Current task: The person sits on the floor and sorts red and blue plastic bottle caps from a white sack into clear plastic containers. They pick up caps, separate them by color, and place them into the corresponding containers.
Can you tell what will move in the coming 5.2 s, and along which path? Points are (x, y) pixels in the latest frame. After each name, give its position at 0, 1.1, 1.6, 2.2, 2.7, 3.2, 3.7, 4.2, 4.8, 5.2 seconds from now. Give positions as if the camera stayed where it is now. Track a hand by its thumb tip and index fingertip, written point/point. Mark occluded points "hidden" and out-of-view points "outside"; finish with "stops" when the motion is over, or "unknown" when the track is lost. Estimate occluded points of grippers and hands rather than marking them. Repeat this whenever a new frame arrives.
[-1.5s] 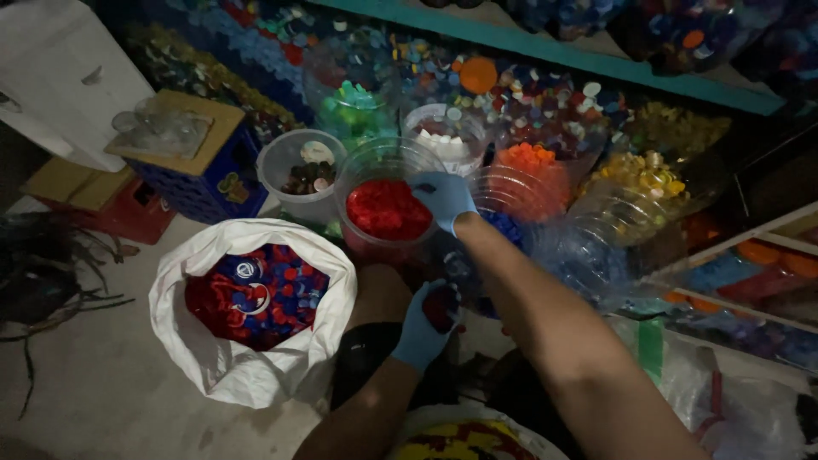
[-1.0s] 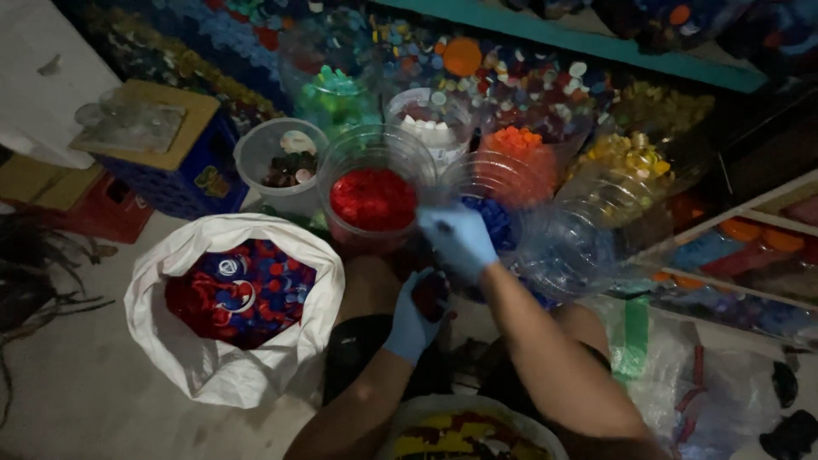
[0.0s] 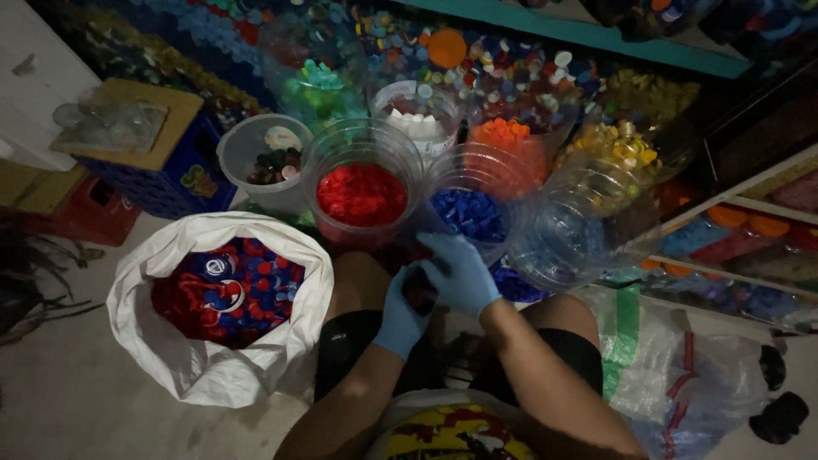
left hand: (404, 271)/(422, 263) (406, 266)/(419, 260) (408, 253)/(414, 259) (402, 272)/(419, 263) (400, 268)/(419, 260) (411, 269)/(425, 265) (403, 269)/(414, 265) (401, 266)/(417, 263) (406, 269)/(422, 265) (409, 268)/(424, 265)
right hand: (423, 265)/(418, 235) (413, 209)/(412, 186) (435, 310)/(433, 289) (413, 311)/(415, 292) (401, 244)/(405, 227) (383, 170)/(390, 155) (422, 218)/(427, 203) (445, 313)/(444, 298) (442, 305)/(439, 295) (443, 303)/(437, 289)

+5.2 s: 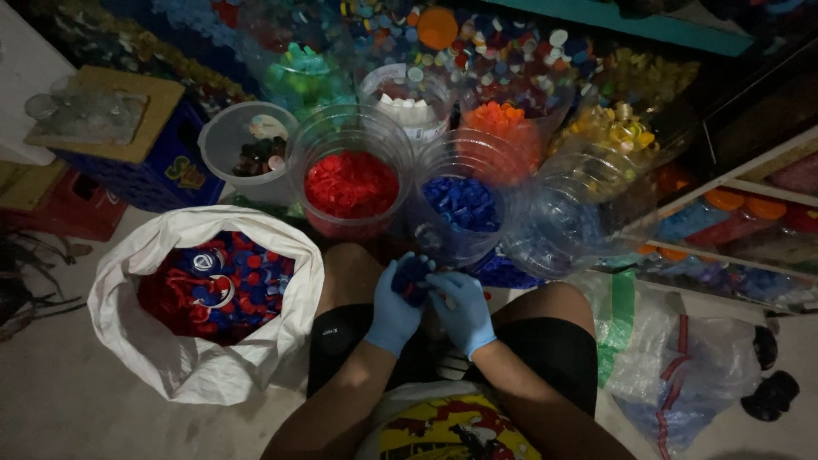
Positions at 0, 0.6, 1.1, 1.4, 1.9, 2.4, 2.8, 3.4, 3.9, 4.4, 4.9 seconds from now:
blue bottle cap: hidden hidden (482, 269) (487, 191) hidden hidden hidden hidden hidden hidden hidden
right hand: (431, 291)/(425, 278) (438, 286)/(431, 276) (463, 254)/(458, 248) (473, 193)/(471, 189) (493, 196)/(489, 183) (445, 283)/(433, 273) (442, 289)/(434, 282) (460, 278)/(455, 265) (482, 181)/(482, 176) (458, 210)/(455, 202) (435, 294)/(435, 270)

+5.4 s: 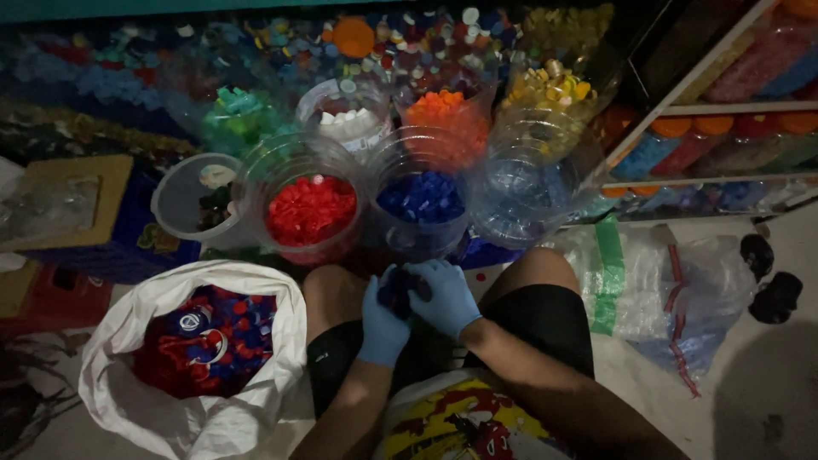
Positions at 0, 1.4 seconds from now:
small bunch of blue bottle caps: (419, 286) (419, 215)
right hand: (410, 293)/(406, 268) (409, 217)/(407, 194)

